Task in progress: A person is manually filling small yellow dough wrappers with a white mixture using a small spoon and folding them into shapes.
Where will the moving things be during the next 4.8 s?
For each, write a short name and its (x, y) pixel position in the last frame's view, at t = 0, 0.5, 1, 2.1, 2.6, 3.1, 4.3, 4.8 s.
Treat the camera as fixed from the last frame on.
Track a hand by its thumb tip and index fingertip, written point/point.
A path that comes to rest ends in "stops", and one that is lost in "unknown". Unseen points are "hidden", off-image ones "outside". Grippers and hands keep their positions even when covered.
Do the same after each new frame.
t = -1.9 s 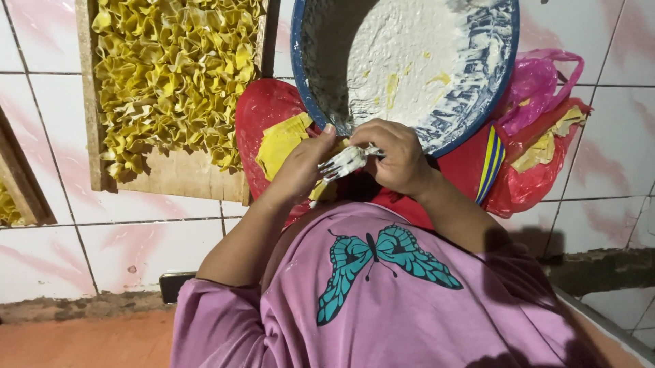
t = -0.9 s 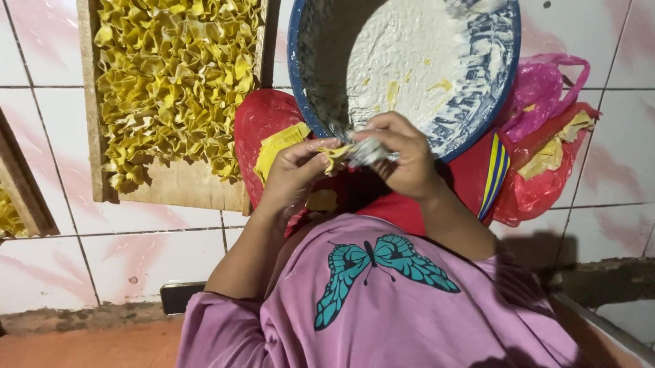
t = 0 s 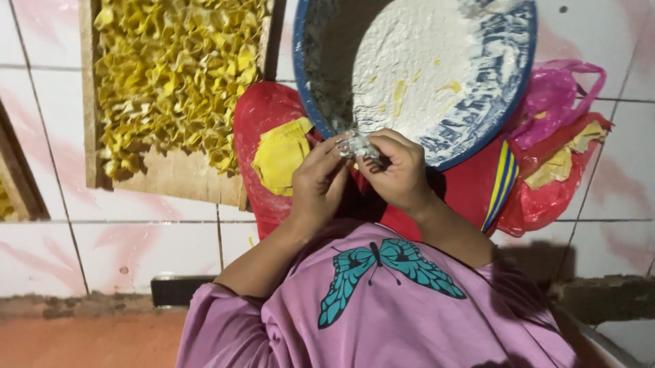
metal fork: (364, 150) (377, 124) (391, 107) (409, 123) (376, 114) (356, 123) (370, 132) (380, 121)
yellow dough wrapper: (353, 159) (199, 168) (196, 154) hidden hidden hidden hidden hidden
yellow dough wrapper: (280, 155) (280, 155) (280, 155) (256, 161) (292, 128) (322, 120) (344, 142) (349, 135)
left hand: (354, 158)/(353, 142) (206, 167)/(199, 167) (197, 160)/(190, 150) (226, 164)/(233, 162) (276, 126)/(274, 144) (287, 112)/(303, 120) (339, 141)/(347, 129) (338, 133)/(341, 121)
right hand: (356, 149)/(360, 148) (365, 143)/(362, 136) (405, 119)/(395, 108) (416, 129)/(418, 133) (391, 123)/(382, 117) (374, 130)/(367, 123) (352, 137)/(359, 135) (370, 134)/(369, 127)

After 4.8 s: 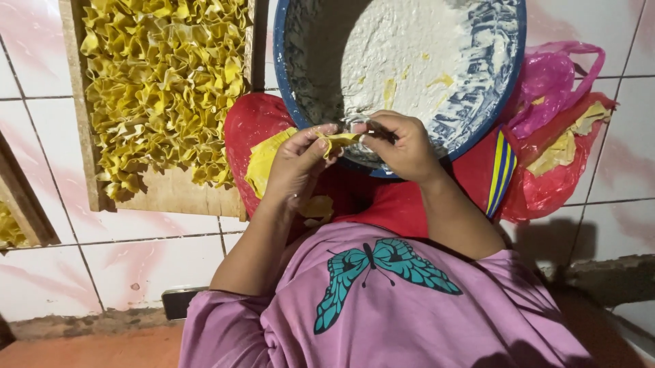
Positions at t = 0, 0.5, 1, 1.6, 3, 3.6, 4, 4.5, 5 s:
metal fork: (368, 125) (362, 129) (368, 124) (376, 105) (369, 100) (345, 117) (366, 100) (352, 129) (372, 129)
yellow dough wrapper: (339, 141) (349, 137) (282, 160) (194, 168) hidden hidden hidden hidden hidden
yellow dough wrapper: (266, 160) (266, 160) (266, 160) (266, 160) (266, 163) (317, 113) (292, 101) (341, 127) (342, 128)
left hand: (328, 140)/(331, 127) (343, 147)/(343, 132) (273, 168)/(262, 157) (192, 173)/(188, 172) (247, 163)/(249, 166) (290, 107)/(309, 104) (263, 99)/(280, 97) (334, 106)/(349, 130) (329, 104)/(355, 106)
right hand: (360, 138)/(358, 131) (348, 147)/(356, 132) (354, 135)/(351, 128) (368, 122)/(364, 115) (382, 110)/(378, 102) (352, 123)/(349, 114) (370, 113)/(365, 108) (350, 127)/(353, 117) (365, 123)/(363, 120)

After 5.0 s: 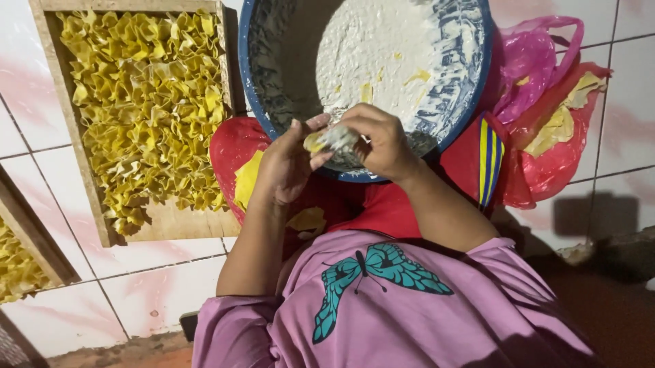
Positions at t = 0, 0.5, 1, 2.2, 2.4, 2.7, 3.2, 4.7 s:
metal fork: (343, 139) (338, 134) (365, 98) (354, 96) (352, 99) (353, 96) (377, 105) (357, 108)
yellow dough wrapper: (316, 141) (323, 128) (331, 130) (170, 210) (164, 213) hidden hidden hidden
yellow dough wrapper: (248, 178) (248, 178) (248, 178) (248, 178) (248, 178) (248, 178) (253, 174) (289, 119)
left hand: (298, 121)/(327, 118) (331, 136)/(327, 115) (324, 132)/(325, 119) (173, 206)/(164, 210) (169, 210)/(162, 213) (175, 204)/(156, 203) (280, 187)/(276, 181) (269, 124)/(281, 126)
right hand: (335, 135)/(333, 131) (337, 125)/(333, 125) (346, 113)/(345, 116) (347, 115)/(343, 108) (345, 118)/(343, 112) (368, 108)/(363, 100) (392, 116)/(388, 116) (372, 119)/(364, 111)

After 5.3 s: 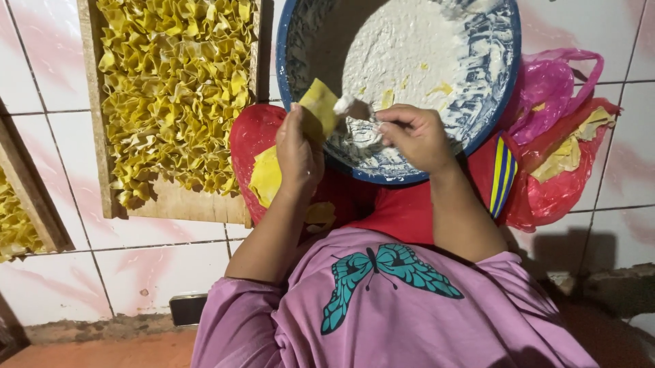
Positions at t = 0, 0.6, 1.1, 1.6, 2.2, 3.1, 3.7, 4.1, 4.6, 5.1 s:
metal fork: (368, 112) (351, 117) (347, 123) (349, 135) (338, 132) (342, 150) (364, 146) (364, 155) (375, 129) (378, 137)
yellow dough wrapper: (318, 108) (309, 116) (310, 124) (323, 146) (311, 124) (334, 135) (331, 147) (337, 154) (337, 149) (345, 149)
left hand: (295, 114)/(308, 118) (273, 108)/(292, 115) (277, 111)/(299, 118) (314, 121)/(319, 146) (276, 120)/(292, 132) (314, 119)/(331, 136) (310, 125)/(335, 126) (335, 150)/(337, 133) (331, 153)/(333, 138) (344, 154)/(339, 139)
right hand: (381, 127)/(376, 117) (374, 118)/(367, 112) (369, 121)/(363, 116) (370, 130)/(359, 131) (354, 138)/(344, 131) (347, 141)/(342, 140) (358, 143)/(353, 139) (346, 146)/(344, 145) (359, 139)/(360, 134) (351, 157)/(356, 148)

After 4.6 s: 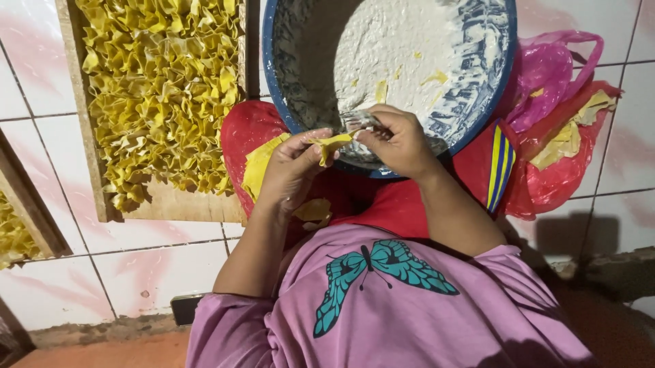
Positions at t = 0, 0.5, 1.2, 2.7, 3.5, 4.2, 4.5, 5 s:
metal fork: (368, 123) (371, 131) (386, 115) (400, 115) (338, 128) (332, 131) (327, 130) (385, 120)
yellow dough wrapper: (332, 144) (339, 143) (273, 149) hidden hidden hidden hidden hidden
yellow dough wrapper: (260, 167) (260, 167) hidden (268, 167) (287, 137) (298, 142) (282, 129) (248, 126)
left hand: (324, 149)/(326, 133) (337, 149)/(332, 134) (274, 155)/(266, 145) (286, 198)/(288, 194) (283, 130)/(290, 129) (282, 131)/(295, 133) (261, 129)/(275, 125) (221, 128)/(235, 127)
right hand: (352, 133)/(353, 128) (345, 153)/(350, 142) (364, 123)/(360, 118) (411, 125)/(415, 129) (357, 135)/(346, 126) (353, 129)/(342, 125) (349, 133)/(341, 127) (400, 129)/(399, 134)

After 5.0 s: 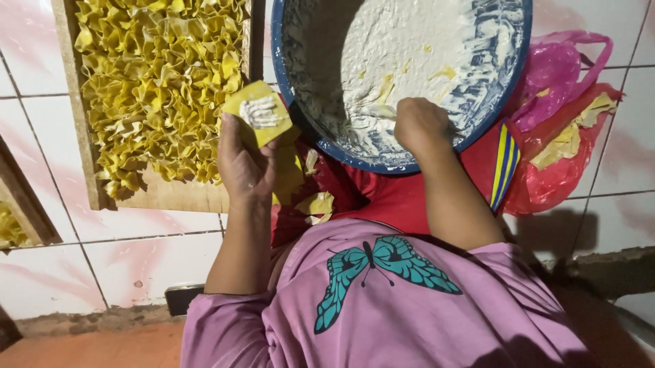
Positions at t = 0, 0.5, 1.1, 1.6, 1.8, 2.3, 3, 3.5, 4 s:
metal fork: (391, 112) (359, 109) (361, 114) (352, 155) (359, 150) (374, 142) (383, 121) (374, 130) (360, 138)
yellow dough wrapper: (258, 112) (275, 119) (319, 147) (335, 137) (339, 145) (333, 142) (344, 143) (349, 139) (341, 152)
left hand: (226, 113)/(240, 114) (247, 120)/(260, 114) (287, 134)/(297, 141) (321, 131)/(340, 150) (322, 138)/(342, 154) (322, 149)/(335, 137) (333, 147)/(335, 130) (346, 146)/(342, 130) (338, 158)/(338, 133)
right hand: (405, 122)/(404, 128) (376, 115)/(367, 110) (379, 116)/(368, 112) (340, 150)/(336, 145) (341, 154)/(344, 138) (354, 135)/(353, 136) (369, 132)/(369, 125) (349, 152)/(358, 137) (346, 146)/(353, 146)

